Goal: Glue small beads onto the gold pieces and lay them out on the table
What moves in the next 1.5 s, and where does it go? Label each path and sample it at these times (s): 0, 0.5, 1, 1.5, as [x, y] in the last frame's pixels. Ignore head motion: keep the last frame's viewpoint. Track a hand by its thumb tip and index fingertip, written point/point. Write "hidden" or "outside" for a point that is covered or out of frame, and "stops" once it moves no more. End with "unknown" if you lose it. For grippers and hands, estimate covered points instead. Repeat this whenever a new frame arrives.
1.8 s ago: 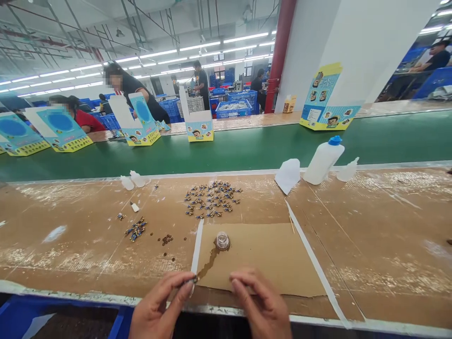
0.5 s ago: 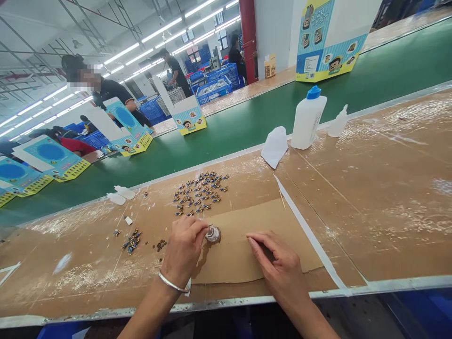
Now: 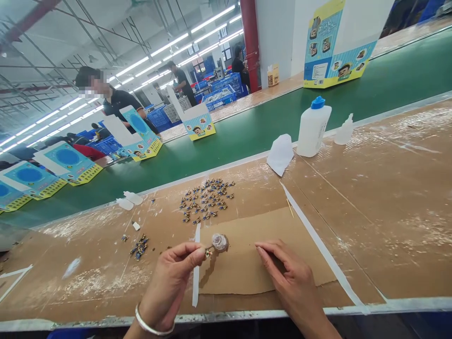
small gold and blue piece: [208, 251] [182, 273] [215, 235] [220, 237]
left hand: [205, 250]/[205, 250] [179, 272]/[180, 273] [212, 236]/[214, 237] [216, 236]/[218, 240]

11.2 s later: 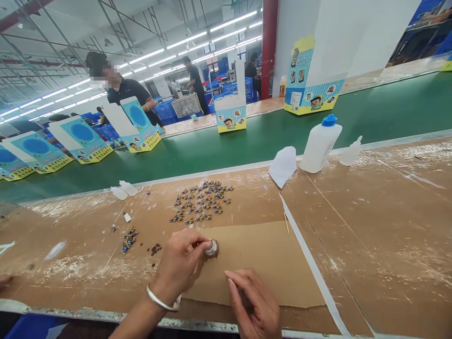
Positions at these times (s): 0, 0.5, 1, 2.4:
small gold and blue piece: [211, 244] [140, 275] [151, 266] [154, 265]
left hand: [209, 242]/[210, 248] [138, 275]/[137, 275] [148, 265]/[149, 269] [152, 264]/[151, 269]

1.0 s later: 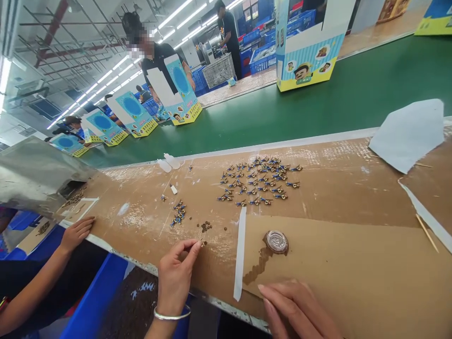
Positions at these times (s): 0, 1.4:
right hand: [271, 300]/[262, 291] [279, 305]/[267, 294]

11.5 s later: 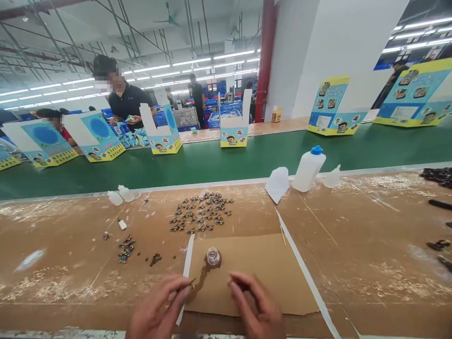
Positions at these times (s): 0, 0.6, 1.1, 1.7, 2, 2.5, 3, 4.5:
small gold and blue piece: hidden [215, 249] [213, 252] [217, 253] [215, 246] [211, 253] [192, 269] [158, 283]

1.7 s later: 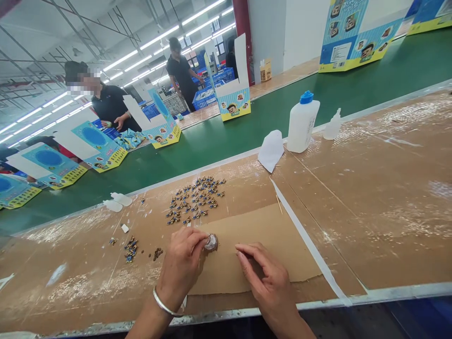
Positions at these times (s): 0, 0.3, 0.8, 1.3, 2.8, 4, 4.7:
small gold and blue piece: [209, 238] [207, 232] [201, 241] [179, 262] [163, 275] stops
left hand: [206, 238]/[209, 239] [205, 234]/[208, 234] [199, 241]/[200, 240] [175, 263]/[176, 257] [160, 276]/[159, 279] [163, 277]/[161, 281] [158, 284]/[157, 280]
right hand: [243, 255]/[236, 247] [244, 257]/[238, 249] [245, 257]/[238, 249] [242, 258]/[237, 248] [227, 288]/[219, 275] [229, 284]/[219, 273] [229, 283]/[220, 272]

